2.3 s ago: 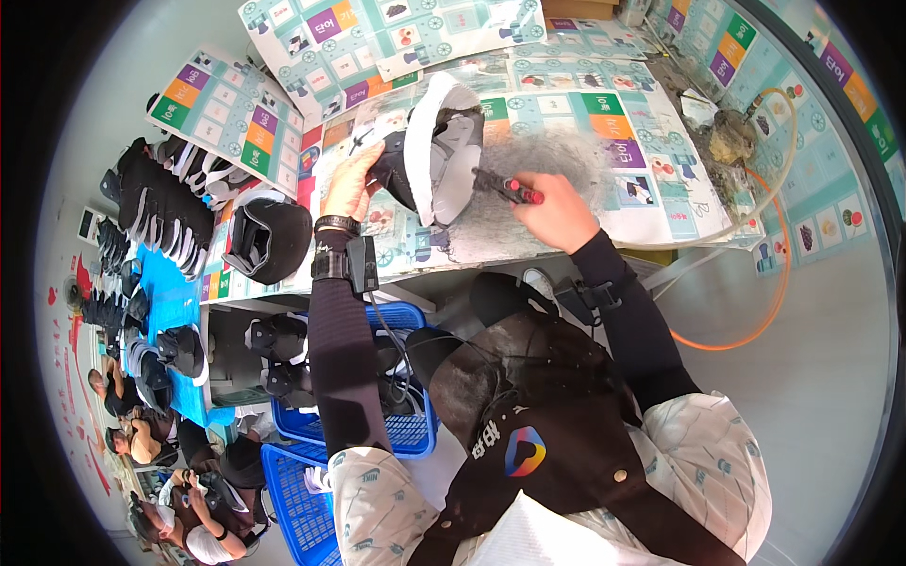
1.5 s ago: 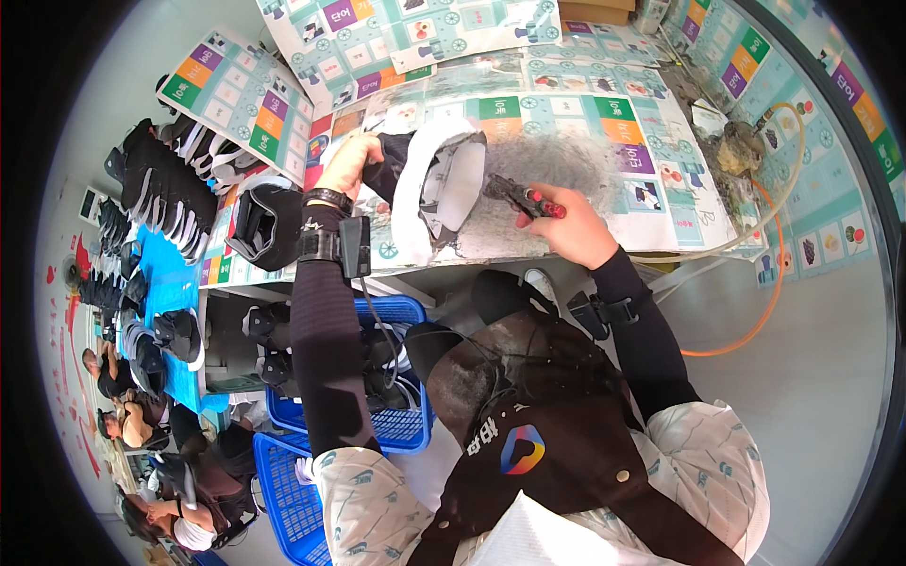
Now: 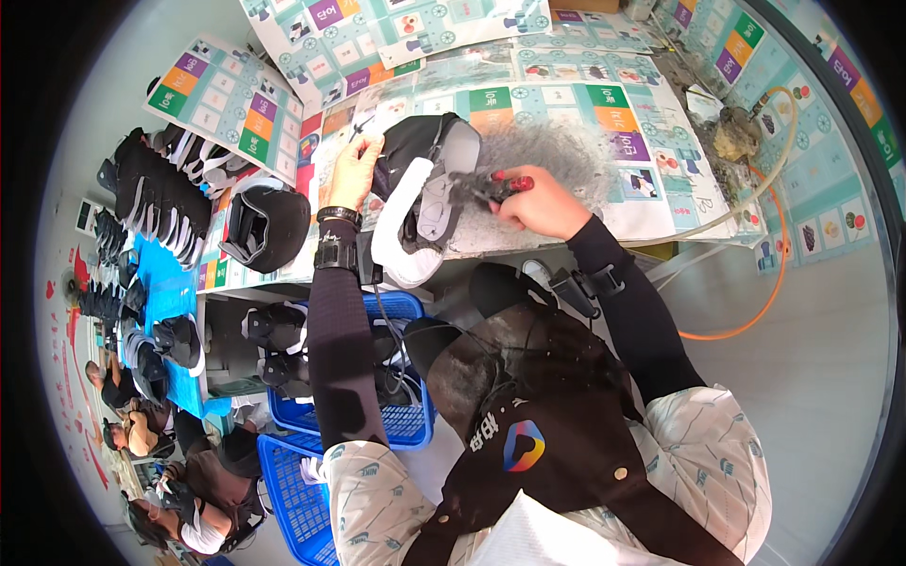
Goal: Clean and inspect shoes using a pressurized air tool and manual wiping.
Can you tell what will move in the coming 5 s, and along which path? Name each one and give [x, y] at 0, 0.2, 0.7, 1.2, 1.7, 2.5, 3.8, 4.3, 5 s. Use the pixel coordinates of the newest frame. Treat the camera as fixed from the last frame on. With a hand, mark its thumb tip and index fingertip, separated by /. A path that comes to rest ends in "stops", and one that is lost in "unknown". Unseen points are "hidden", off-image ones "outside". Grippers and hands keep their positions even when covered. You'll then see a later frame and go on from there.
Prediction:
black shoe upper with white trim: [423, 190] [423, 191] [427, 190] [430, 190] [430, 192] [432, 190] [431, 130] [410, 134] [421, 123]
red and black air spray gun with hoses: [488, 188] [493, 206] [509, 186] [516, 186] [514, 218] [609, 185] [541, 184] [546, 199] [532, 187]
left hand: [382, 141]/[384, 147] [382, 140]/[383, 149] [385, 139]/[385, 148] [385, 139]/[385, 147] [386, 140]/[386, 151] [405, 151]/[408, 128] [497, 121]/[483, 114] [462, 107]/[457, 105] [476, 143]/[467, 117]
right hand: [503, 207]/[499, 199] [501, 234]/[494, 226] [521, 202]/[520, 187] [529, 199]/[527, 191] [520, 241]/[514, 229] [607, 214]/[592, 192] [552, 203]/[551, 191] [560, 223]/[550, 204] [551, 202]/[541, 192]

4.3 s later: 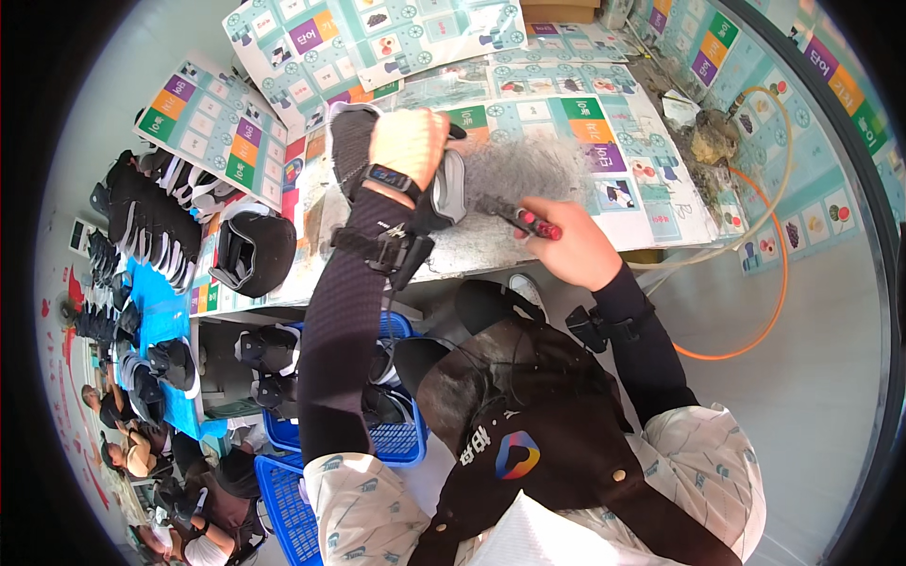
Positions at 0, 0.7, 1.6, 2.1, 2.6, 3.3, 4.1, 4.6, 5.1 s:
black shoe upper with white trim: [385, 158] [395, 147] [383, 160] [401, 172] [400, 178] [375, 172] [378, 254] [368, 207] [403, 191]
red and black air spray gun with hoses: [518, 216] [505, 206] [531, 198] [503, 194] [501, 214] [539, 182] [577, 191] [571, 175] [534, 201]
left hand: [434, 129]/[430, 127] [449, 164]/[439, 139] [407, 183]/[385, 175] [440, 226]/[424, 208] [432, 226]/[420, 213] [377, 204]/[367, 199] [321, 310]/[307, 289] [298, 205]/[320, 208] [365, 162]/[373, 182]
right hand: [534, 239]/[523, 221] [525, 219]/[516, 209] [529, 220]/[525, 205] [515, 213]/[517, 197] [512, 233]/[506, 218] [549, 205]/[545, 188] [443, 216]/[448, 230] [572, 203]/[587, 171] [524, 223]/[524, 202]

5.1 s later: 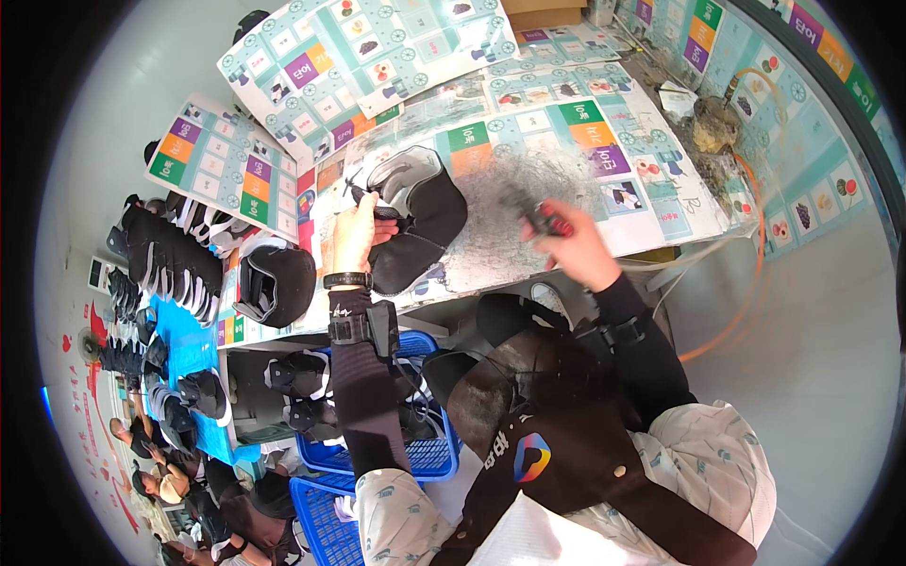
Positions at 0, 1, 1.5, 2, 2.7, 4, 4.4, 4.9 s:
black shoe upper with white trim: [413, 216] [392, 211] [415, 211] [415, 212] [409, 204] [407, 216] stops
red and black air spray gun with hoses: [538, 215] [550, 229] [521, 276] [538, 266] [538, 262] [508, 304] [516, 282] [518, 286]
left hand: [373, 192]/[384, 210] [344, 186]/[355, 204] [383, 180]/[373, 194] [379, 188]/[366, 186] [374, 185]/[362, 178] [368, 189]/[374, 174] [376, 188]/[388, 176] [369, 191]/[384, 179]
right hand: [532, 237]/[531, 216] [548, 254]/[538, 229] [523, 303]/[523, 287] [537, 288]/[536, 270] [546, 282]/[542, 263] [521, 322]/[510, 300] [524, 304]/[519, 285] [527, 308]/[520, 291]

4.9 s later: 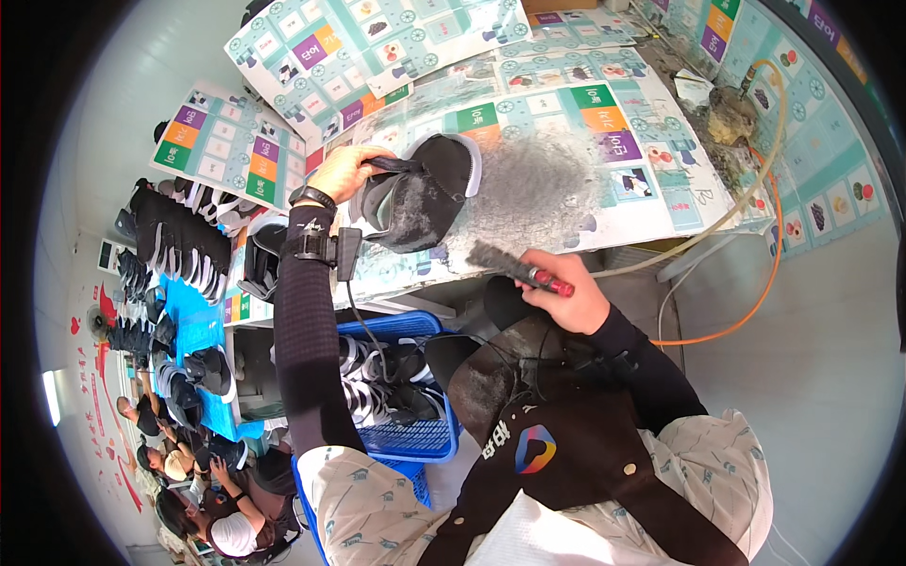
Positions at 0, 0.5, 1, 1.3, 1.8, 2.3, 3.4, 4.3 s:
black shoe upper with white trim: [420, 194] [423, 193] [355, 207] [327, 314] [367, 431] [358, 427] [213, 421] [204, 414]
red and black air spray gun with hoses: [521, 270] [537, 261] [587, 167] [569, 162] [577, 175] stops
left hand: [375, 170]/[391, 158] [372, 172]/[392, 159] [304, 195]/[303, 182] [272, 314]/[270, 327] [338, 460]/[346, 457] [355, 462]/[359, 457] [210, 423]/[219, 417] [236, 407]/[222, 419]
right hand: [529, 293]/[523, 275] [542, 286]/[540, 268] [592, 190]/[592, 165] [572, 170]/[569, 137] outside [345, 387]/[326, 368] [533, 185]/[531, 178] [501, 209]/[502, 206]

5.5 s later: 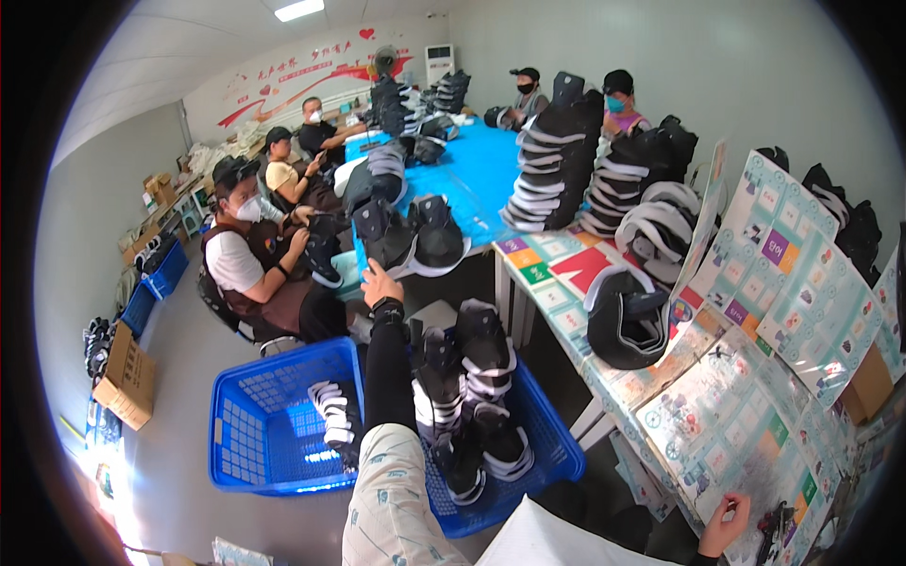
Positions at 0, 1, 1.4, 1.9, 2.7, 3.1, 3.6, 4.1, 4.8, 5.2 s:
black shoe upper with white trim: [627, 318] [627, 318] [627, 318] [627, 318] [627, 318] [628, 313] [619, 329] [499, 340] [547, 515] [557, 535]
black shoe upper with grey lining: hidden hidden hidden hidden hidden hidden [659, 358] [615, 314] stops
left hand: [397, 284]/[368, 258] [383, 291]/[374, 262] [543, 538]/[566, 461] [533, 507]/[556, 481] [632, 374]/[639, 349] [629, 327]/[628, 321] [629, 321]/[625, 310] [441, 412]/[436, 400] [539, 467]/[532, 447] [546, 507]/[546, 493]
right hand: [728, 501]/[728, 501] [690, 490]/[692, 486] [579, 535]/[572, 484] outside/[668, 502] [708, 510]/[702, 518] [690, 475]/[686, 477] [648, 363]/[641, 347] [628, 325]/[624, 319] [592, 498]/[586, 478] [597, 505]/[599, 496]

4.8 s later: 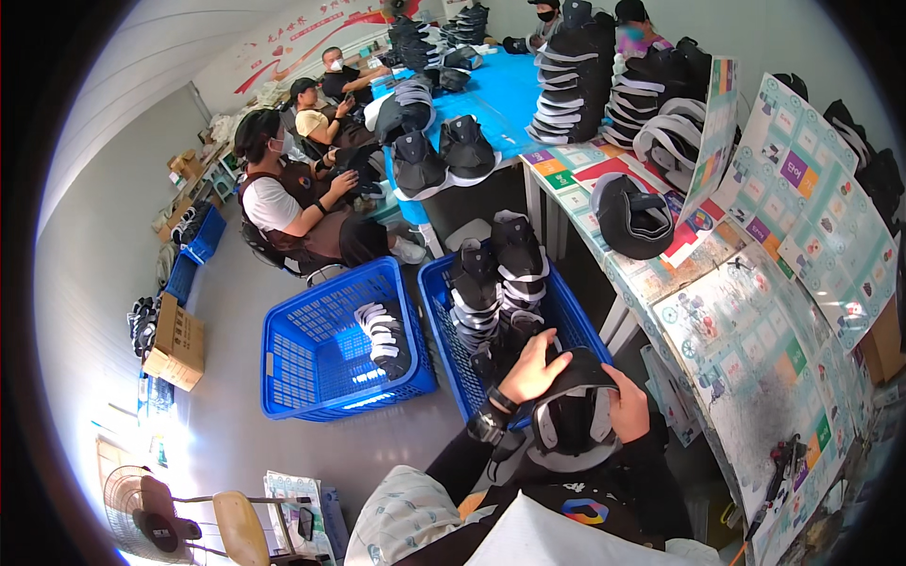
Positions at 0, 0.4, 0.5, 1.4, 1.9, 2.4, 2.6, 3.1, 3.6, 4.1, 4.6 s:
red and black air spray gun with hoses: [784, 461] [784, 461] [784, 461] [784, 461] [784, 461] [784, 461] [784, 461] [784, 461] [784, 461] [780, 446] [808, 461]
black shoe upper with white trim: [573, 410] [582, 434] [583, 434] [588, 437] [596, 437] [608, 417] [621, 387] [688, 348] [742, 371] [724, 337] [730, 340]
left hand: [565, 357]/[561, 338] [572, 401]/[573, 388] [571, 400]/[573, 389] [573, 395]/[567, 398] [571, 406]/[570, 412] [608, 361]/[611, 370] [599, 329]/[618, 333] [657, 315]/[654, 296] [754, 315]/[741, 300] [741, 298]/[729, 299] [746, 298]/[735, 295]
right hand: [613, 391]/[608, 368] [619, 403]/[622, 394] [621, 402]/[622, 396] [632, 401]/[632, 404] [644, 418]/[642, 418] [661, 391]/[664, 367] [689, 376]/[695, 364] [693, 393]/[699, 383] [723, 419]/[718, 414] [767, 457]/[780, 455] [786, 472]/[798, 464]

